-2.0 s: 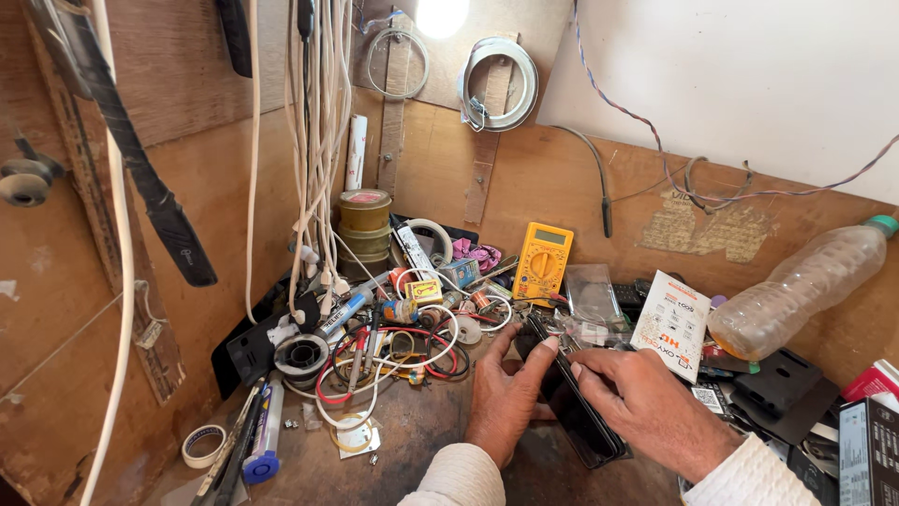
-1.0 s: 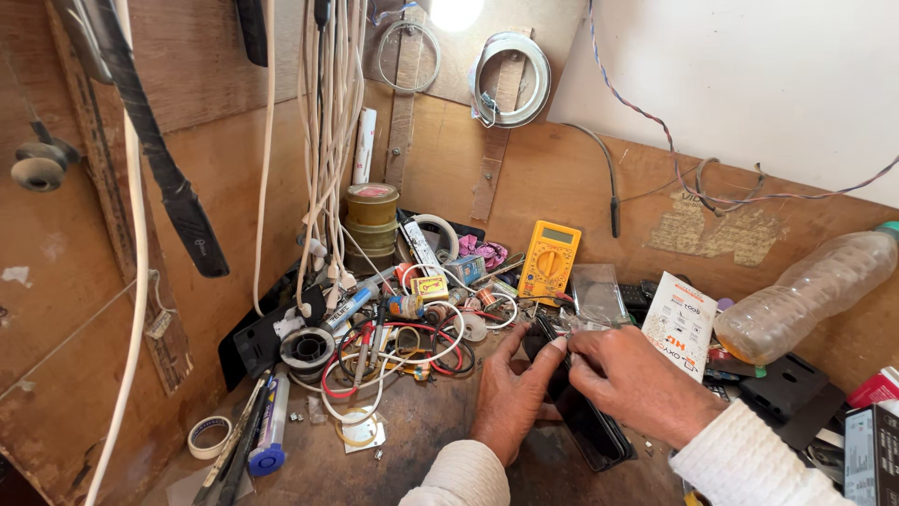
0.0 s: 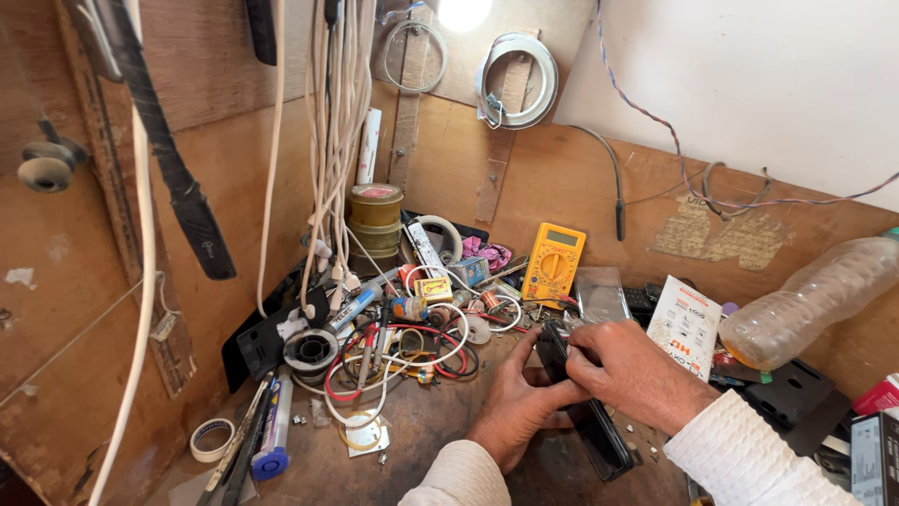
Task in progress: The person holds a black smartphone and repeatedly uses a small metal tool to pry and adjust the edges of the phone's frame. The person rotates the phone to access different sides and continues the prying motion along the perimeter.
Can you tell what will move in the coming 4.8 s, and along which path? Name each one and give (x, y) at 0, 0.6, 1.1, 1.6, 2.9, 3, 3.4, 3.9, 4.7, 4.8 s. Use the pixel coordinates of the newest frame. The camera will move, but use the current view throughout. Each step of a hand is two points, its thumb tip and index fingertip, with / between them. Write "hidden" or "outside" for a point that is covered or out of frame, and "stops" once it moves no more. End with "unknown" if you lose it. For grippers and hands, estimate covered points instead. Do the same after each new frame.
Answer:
black smartphone: (584, 402) (585, 404) (585, 406) (583, 315) (573, 357) (575, 360) (579, 366) (580, 367) (578, 370) (570, 362)
left hand: (587, 387)/(539, 333) (591, 391)/(551, 331) (595, 393)/(561, 330) (590, 374)/(556, 254) (555, 404)/(576, 300) (557, 405)/(580, 307) (555, 415)/(582, 318) (559, 417)/(577, 323) (554, 416)/(571, 322) (552, 410)/(562, 313)
right hand: (573, 358)/(582, 359) (563, 333)/(552, 318) (560, 323)/(557, 317) (627, 311)/(608, 286) (618, 398)/(607, 356) (616, 397)/(607, 360) (617, 401)/(611, 366) (617, 406)/(614, 363) (632, 400)/(620, 363) (637, 404)/(625, 369)

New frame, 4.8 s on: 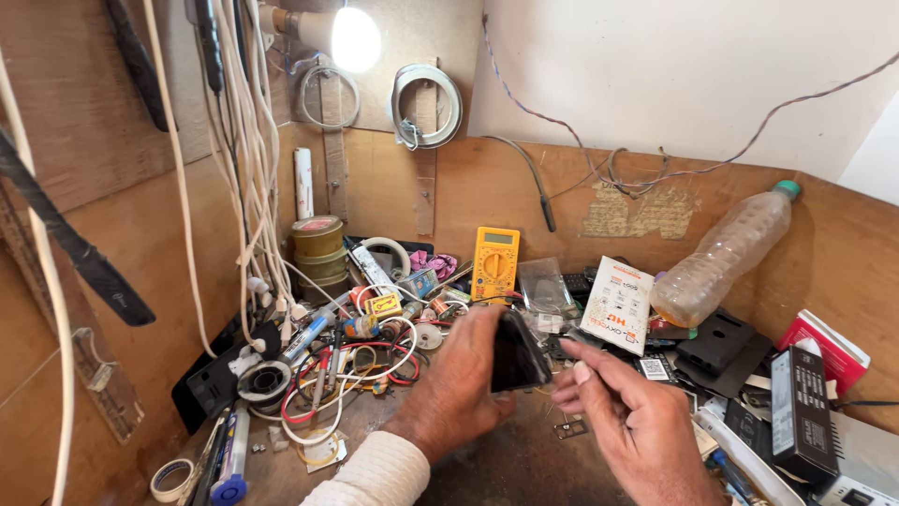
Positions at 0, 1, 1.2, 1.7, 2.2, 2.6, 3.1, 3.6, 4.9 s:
black smartphone: (515, 351) (487, 324) (482, 324) (508, 320) (516, 330) (521, 350) (523, 358) (528, 357) (529, 406)
small metal pry blade with blue-white sleeve: hidden (659, 458) (659, 458) (659, 458) (634, 431) (644, 428) (600, 401) (590, 394) (595, 423)
left hand: (508, 398)/(500, 308) (498, 360)/(481, 272) (502, 352)/(470, 265) (514, 356)/(500, 262) (516, 367)/(509, 277) (524, 383)/(525, 310) (523, 398)/(518, 300) (530, 399)/(525, 312) (517, 432)/(499, 333)
right hand: (579, 378)/(566, 348) (656, 435)/(667, 433) (659, 440)/(670, 442) (679, 409)/(686, 405) (621, 435)/(657, 440) (642, 432)/(667, 442) (593, 409)/(595, 387) (575, 385)/(578, 367) (554, 427)/(570, 410)

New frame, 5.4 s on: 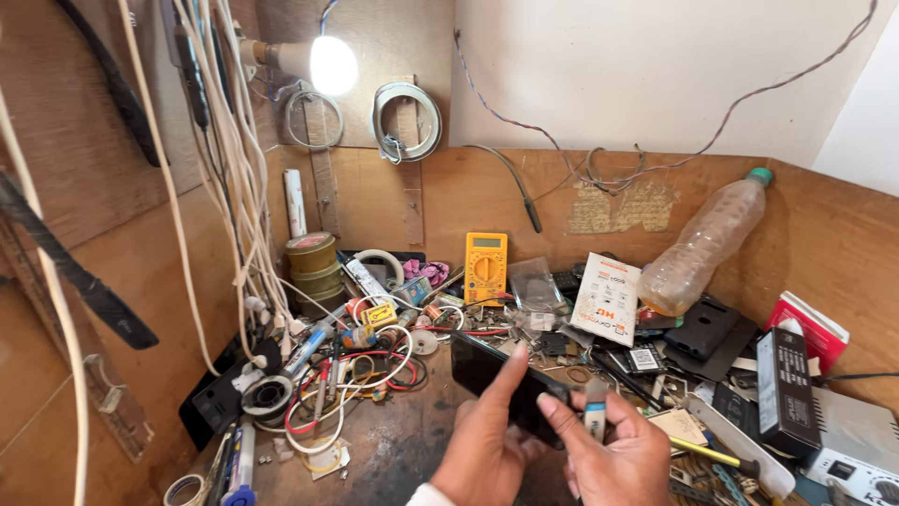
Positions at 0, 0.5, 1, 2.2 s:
black smartphone: (508, 387) (475, 358) stops
small metal pry blade with blue-white sleeve: (596, 412) (567, 414) (559, 412) (545, 399)
left hand: (514, 358)/(529, 372) (504, 351)/(475, 326) stops
right hand: (551, 403)/(565, 405) (554, 404)/(549, 393) (542, 401)/(545, 394) (543, 400)/(554, 401)

